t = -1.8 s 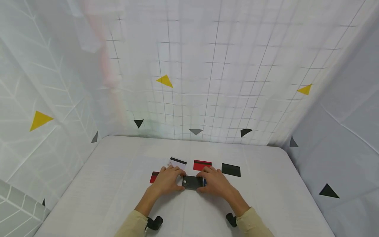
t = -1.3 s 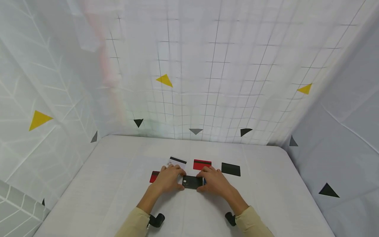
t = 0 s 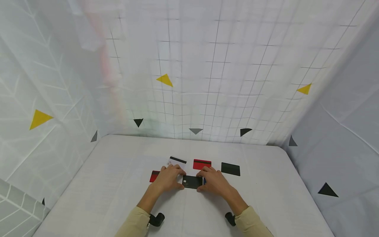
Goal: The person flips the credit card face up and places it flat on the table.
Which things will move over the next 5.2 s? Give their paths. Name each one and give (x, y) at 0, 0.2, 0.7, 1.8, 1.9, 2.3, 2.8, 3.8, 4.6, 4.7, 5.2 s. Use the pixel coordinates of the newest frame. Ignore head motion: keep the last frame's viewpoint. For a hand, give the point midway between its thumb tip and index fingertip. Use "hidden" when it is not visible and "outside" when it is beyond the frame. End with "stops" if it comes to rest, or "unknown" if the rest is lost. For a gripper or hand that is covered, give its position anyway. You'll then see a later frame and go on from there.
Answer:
left hand: (189, 182) (189, 182) (189, 182) (169, 176) (167, 176) (158, 177) (156, 176) (156, 176) (156, 176) (157, 175) (162, 176)
right hand: (201, 184) (201, 184) (201, 184) (181, 178) (180, 178) (173, 179) (171, 177) (171, 178) (171, 178) (171, 178) (176, 176)

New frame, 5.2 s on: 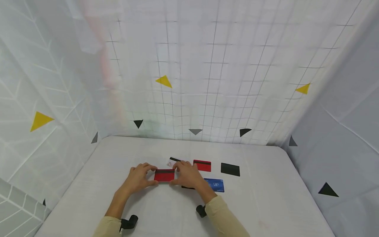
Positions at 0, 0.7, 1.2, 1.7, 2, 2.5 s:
red VIP card: (164, 175) (174, 175) (183, 175) (193, 177) stops
left hand: (161, 177) (171, 176) (179, 176) (188, 177) (191, 177) (192, 178)
right hand: (175, 177) (185, 176) (194, 178) (203, 179) stops

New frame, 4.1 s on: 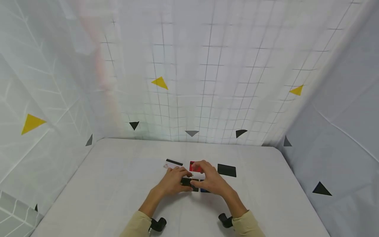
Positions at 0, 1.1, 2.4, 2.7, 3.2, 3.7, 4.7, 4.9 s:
left hand: (196, 183) (196, 184) (194, 176) (195, 174) (195, 175) (194, 175) (189, 178) (189, 178)
right hand: (195, 175) (195, 175) (195, 176) (195, 176) (196, 177) (198, 177) (203, 178) (202, 179)

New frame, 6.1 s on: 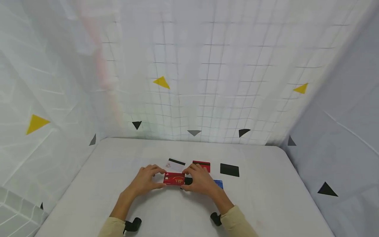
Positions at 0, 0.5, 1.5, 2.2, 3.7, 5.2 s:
left hand: (170, 180) (165, 181) (166, 182) (166, 181) (167, 179) (175, 163)
right hand: (186, 181) (181, 182) (181, 184) (181, 184) (181, 180) (186, 167)

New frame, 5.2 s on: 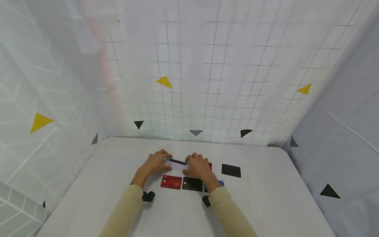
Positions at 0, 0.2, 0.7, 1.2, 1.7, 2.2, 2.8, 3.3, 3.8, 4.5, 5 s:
white patterned card with black stripe: (177, 165) (177, 165) (177, 165) (179, 166) (185, 167) (189, 168) (192, 170) stops
left hand: (176, 163) (176, 163) (175, 163) (178, 164) (183, 166) (187, 168) (189, 169) (191, 170) (193, 173) (197, 176) (197, 177)
right hand: (188, 167) (188, 167) (188, 167) (190, 168) (196, 168) (201, 168) (204, 171) (206, 171) (204, 168) (198, 167) (197, 167)

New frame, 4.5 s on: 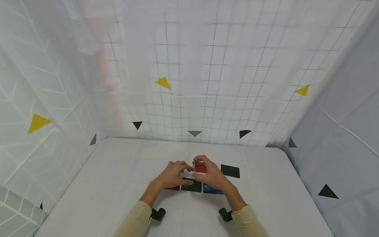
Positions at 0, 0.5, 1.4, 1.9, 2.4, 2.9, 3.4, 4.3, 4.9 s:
left hand: (196, 177) (196, 178) (197, 178) (194, 171) (196, 171) (196, 172) (194, 172) (191, 172) (188, 172)
right hand: (197, 168) (196, 168) (195, 170) (197, 170) (199, 172) (198, 173) (201, 174) (204, 174) (202, 173)

